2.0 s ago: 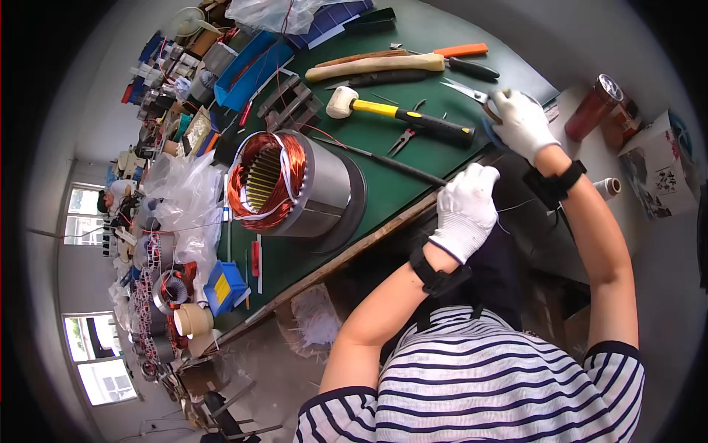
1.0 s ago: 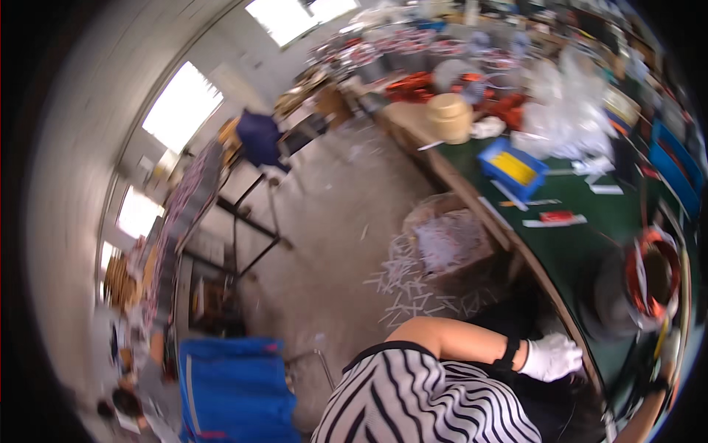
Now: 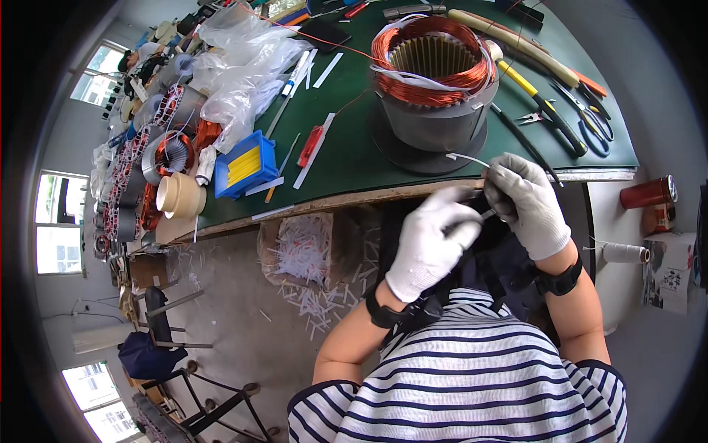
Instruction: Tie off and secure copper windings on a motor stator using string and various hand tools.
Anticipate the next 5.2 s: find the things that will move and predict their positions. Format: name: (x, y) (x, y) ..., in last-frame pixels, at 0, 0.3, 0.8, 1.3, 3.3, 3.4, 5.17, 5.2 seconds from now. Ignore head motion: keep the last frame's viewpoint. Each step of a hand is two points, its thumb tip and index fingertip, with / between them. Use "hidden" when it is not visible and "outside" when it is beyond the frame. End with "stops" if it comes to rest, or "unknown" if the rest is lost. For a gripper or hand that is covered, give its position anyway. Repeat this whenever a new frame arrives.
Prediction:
white binding string: (482, 177) (488, 221) (454, 225) (451, 213) (474, 219) (477, 215) (463, 184) (460, 185)
left hand: (474, 225)/(475, 220) (466, 267)/(471, 264) (419, 253)/(423, 247) (436, 223)/(439, 211) (465, 222)/(474, 199) (469, 217)/(481, 199) (390, 111)/(364, 100) (401, 109)/(365, 94)
right hand: (494, 168)/(489, 177) (510, 139)/(502, 143) (471, 168)/(459, 172) (462, 193)/(453, 193) (472, 195)/(457, 184) (472, 197)/(456, 186) (484, 157)/(478, 152) (477, 156)/(470, 151)

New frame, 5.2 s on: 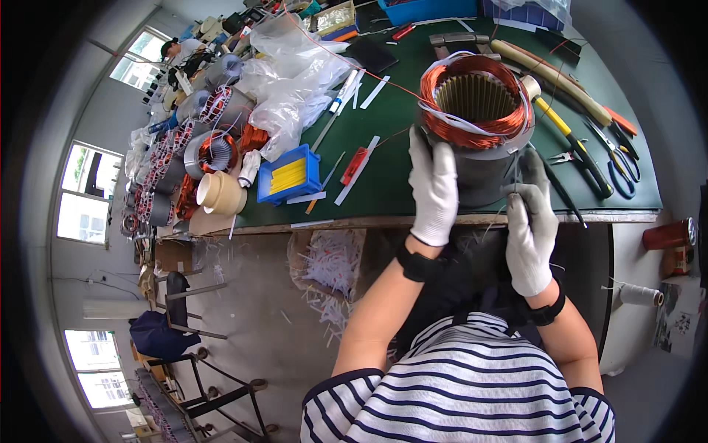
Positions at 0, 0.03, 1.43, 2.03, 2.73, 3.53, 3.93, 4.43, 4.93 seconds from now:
white binding string: (493, 221) (490, 221) (543, 226) (526, 211) (521, 177) (549, 188) (561, 171) (516, 284) (498, 95)
motor stator with copper windings: (473, 124) (474, 124) (460, 126) (460, 124) (453, 111) (463, 114) (458, 128) (468, 128) (468, 128)
left hand: (434, 146)/(411, 130) (445, 144)/(412, 124) (370, 47)/(397, 39) (455, 179)/(415, 143) (503, 129)/(493, 106) (521, 121)/(516, 106) (534, 129)/(520, 93) (536, 263)/(544, 261) (448, 97)/(455, 89)
right hand: (515, 198)/(510, 192) (509, 196)/(504, 191) (555, 188)/(556, 187) (527, 188)/(525, 183) (527, 111)/(519, 110) (509, 71)/(508, 68) (574, 86)/(565, 83) (654, 174)/(643, 158) (601, 112)/(598, 111)

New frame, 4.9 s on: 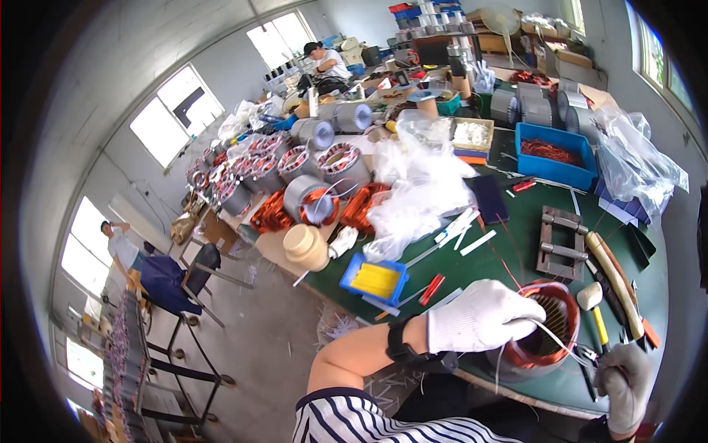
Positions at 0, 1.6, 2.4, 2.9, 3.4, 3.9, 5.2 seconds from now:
white binding string: (556, 338) (598, 409) hidden hidden hidden hidden outside
right hand: (610, 370)/(609, 368) (642, 383)/(636, 384) (593, 413)/(590, 410) (582, 425)/(580, 421) (594, 407)/(593, 401) (589, 405)/(587, 398) outside

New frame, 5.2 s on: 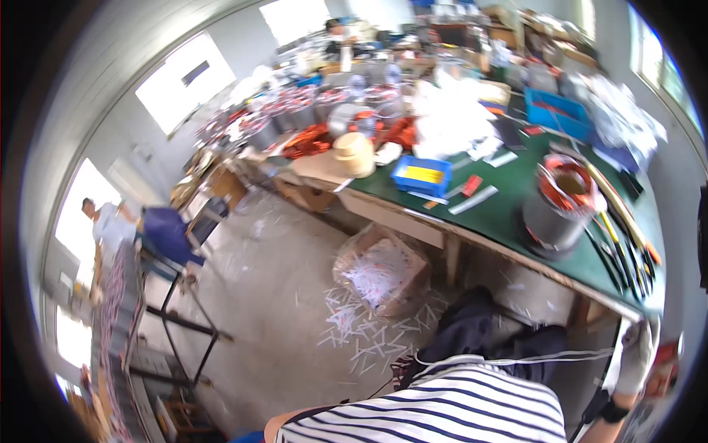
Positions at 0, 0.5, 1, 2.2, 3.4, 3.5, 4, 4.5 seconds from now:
white binding string: (542, 358) (544, 347) (558, 300) (558, 262) (574, 278) (549, 281) (549, 264) (533, 265)
right hand: (644, 325)/(644, 311) (562, 295)/(551, 289) (580, 263)/(573, 269) (598, 223)/(592, 216) (598, 253)/(592, 253) (591, 253)/(583, 256) (589, 225)/(585, 221) (591, 204)/(588, 194)

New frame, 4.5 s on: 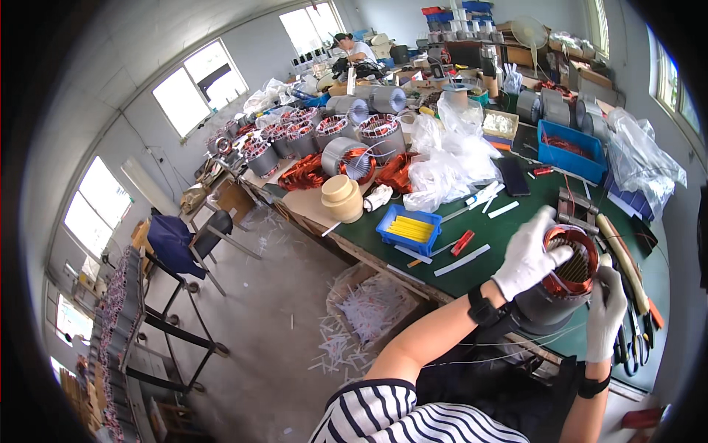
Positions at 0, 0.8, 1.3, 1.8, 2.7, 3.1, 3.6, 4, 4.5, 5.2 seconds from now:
white binding string: (520, 346) (534, 327) (533, 329) (551, 378) hidden hidden hidden hidden hidden hidden
left hand: (563, 251)/(553, 216) (574, 214)/(577, 220) (543, 189)/(548, 195) (479, 234)/(483, 233) (499, 294)/(500, 288) (498, 294)/(499, 287) unknown
right hand: (599, 286)/(599, 273) (612, 219)/(609, 221) (642, 184)/(638, 185) (629, 321)/(627, 314) (573, 326)/(576, 322) (569, 326)/(571, 323) stops

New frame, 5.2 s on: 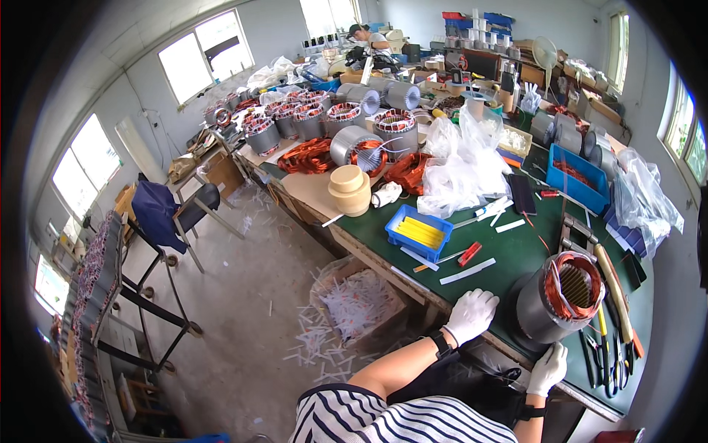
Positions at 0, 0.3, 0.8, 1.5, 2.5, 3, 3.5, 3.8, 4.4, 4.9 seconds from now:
white binding string: hidden hidden hidden hidden hidden (507, 375) (507, 375) (506, 380) (487, 366) hidden
left hand: (492, 308)/(495, 302) (492, 308)/(495, 301) (491, 308)/(495, 301) (491, 308)/(495, 301) (491, 308)/(495, 302) (491, 307)/(494, 302) (492, 307)/(494, 300) (491, 309)/(494, 302) (491, 309)/(497, 303) (574, 323)/(586, 303)

